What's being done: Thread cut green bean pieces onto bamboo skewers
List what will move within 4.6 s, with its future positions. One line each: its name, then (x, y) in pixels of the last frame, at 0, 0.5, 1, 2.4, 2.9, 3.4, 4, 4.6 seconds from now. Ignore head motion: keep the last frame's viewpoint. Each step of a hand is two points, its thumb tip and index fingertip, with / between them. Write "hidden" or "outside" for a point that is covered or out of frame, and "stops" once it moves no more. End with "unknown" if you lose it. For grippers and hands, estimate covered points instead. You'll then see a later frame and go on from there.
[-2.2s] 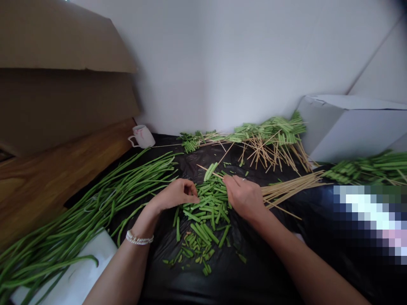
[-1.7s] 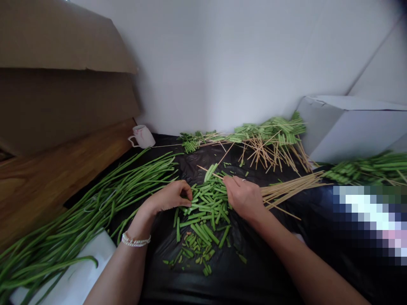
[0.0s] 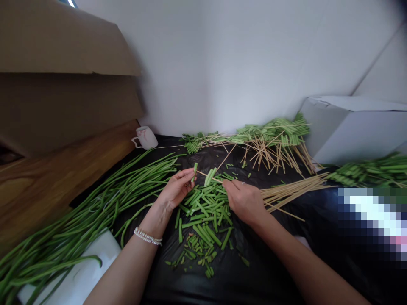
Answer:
bamboo skewer with bean pieces: (219, 181) (219, 182) (227, 174) (229, 173) (228, 173) (227, 174) stops
cut green bean piece: (195, 171) (200, 172) (215, 169) (217, 167) (217, 167) (216, 167) (215, 169) (213, 170)
cut green bean piece: hidden hidden hidden hidden hidden hidden (209, 196) (195, 170)
left hand: (196, 174)/(195, 170) (200, 176)/(199, 173) (224, 222)/(228, 201) (213, 245)/(219, 234) (211, 197)/(213, 199) (211, 198)/(214, 194) (214, 201)/(213, 199) (195, 172)/(195, 171)
right hand: (229, 188)/(224, 185) (229, 188)/(223, 184) (235, 181)/(230, 177) (237, 179)/(233, 175) (237, 179)/(233, 177) (236, 180)/(231, 177) (235, 181)/(231, 178) (232, 182)/(228, 179)

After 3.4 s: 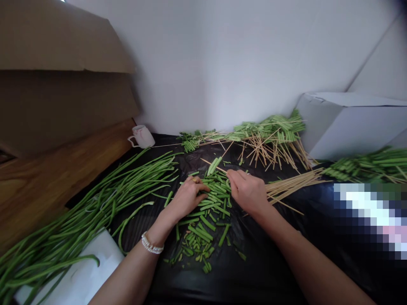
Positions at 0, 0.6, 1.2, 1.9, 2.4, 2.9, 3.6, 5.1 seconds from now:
bamboo skewer with bean pieces: (224, 171) (224, 173) (221, 173) (216, 178) (216, 178) (216, 181) (215, 181) (220, 175)
cut green bean piece: (212, 165) (212, 167) (210, 167) (205, 174) (205, 174) (205, 176) hidden hidden
cut green bean piece: hidden (206, 194) (192, 168) (191, 167) (191, 167) (194, 170) (201, 175) (205, 169)
left hand: (209, 195)/(211, 192) (211, 198)/(210, 197) (192, 170)/(192, 169) (190, 169)/(192, 167) (191, 169)/(192, 168) (194, 171)/(196, 171) (201, 177)/(202, 178) (210, 228)/(212, 227)
right hand: (233, 178)/(228, 175) (231, 178)/(227, 176) (229, 180)/(225, 177) (224, 185)/(221, 182) (225, 184)/(220, 182) (225, 186)/(220, 184) (224, 187)/(220, 186) (229, 181)/(225, 181)

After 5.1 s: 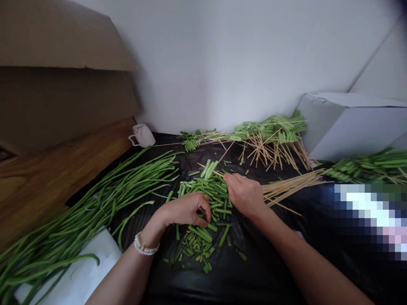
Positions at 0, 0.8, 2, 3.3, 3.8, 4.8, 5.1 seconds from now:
bamboo skewer with bean pieces: (221, 175) (218, 177) (217, 180) (215, 183) (214, 185) (219, 176) (219, 176)
cut green bean piece: (205, 169) (203, 171) (201, 174) (201, 176) hidden hidden hidden
cut green bean piece: (209, 225) (192, 167) (193, 168) (195, 171) (198, 176) (202, 170) (202, 171)
left hand: (211, 227)/(213, 226) (192, 171)/(194, 167) (192, 171)/(194, 169) (195, 175)/(195, 173) (199, 177)/(199, 176) (183, 210)/(185, 204) (184, 207)/(181, 206)
right hand: (230, 181)/(226, 180) (226, 183)/(222, 180) (226, 186)/(220, 183) (225, 188)/(220, 190) (223, 189)/(219, 191) (226, 183)/(223, 182) (227, 183)/(224, 184)

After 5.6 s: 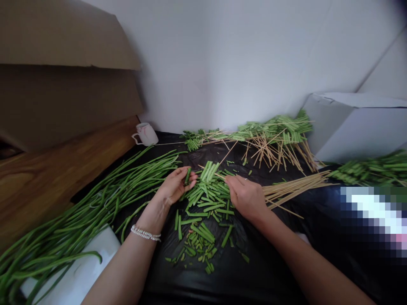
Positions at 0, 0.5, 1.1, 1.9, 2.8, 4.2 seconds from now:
cut green bean piece: (188, 176) (194, 170) (195, 169) (194, 169) (196, 170) (200, 173)
left hand: (189, 170)/(190, 169) (194, 174)/(196, 168) (195, 172)/(196, 167) (195, 171)/(197, 169) (197, 173)/(196, 172) (204, 178)/(200, 176)

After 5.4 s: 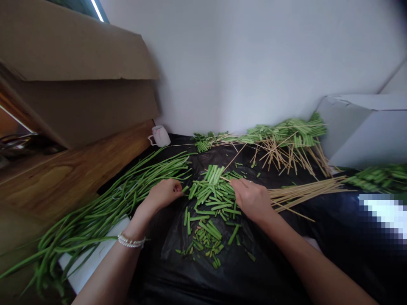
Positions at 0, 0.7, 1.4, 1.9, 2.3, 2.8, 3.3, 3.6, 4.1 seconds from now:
cut green bean piece: (185, 189) (207, 166) (210, 167) (209, 167) (208, 167) (210, 170) (209, 169) (210, 171) (205, 163)
left hand: (182, 193)/(181, 194) (208, 169)/(208, 165) (209, 169)/(209, 167) (209, 169)/(208, 166) (208, 168)/(207, 165) (209, 170)/(208, 167) (208, 169)/(208, 168) (210, 171)/(209, 171) (214, 171)/(212, 171)

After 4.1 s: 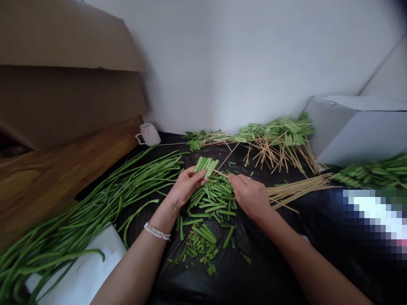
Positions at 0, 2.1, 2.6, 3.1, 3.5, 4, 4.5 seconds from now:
bamboo skewer: hidden hidden (282, 190) (269, 178) (277, 199) (266, 198) (268, 199)
cut green bean piece: hidden hidden hidden hidden hidden (203, 191) (205, 176)
right hand: (234, 182)/(229, 178) (257, 189)/(252, 193) (248, 193)/(244, 196) (226, 190)/(219, 186) (230, 189)/(221, 179) (227, 192)/(218, 181) (231, 190)/(219, 180)

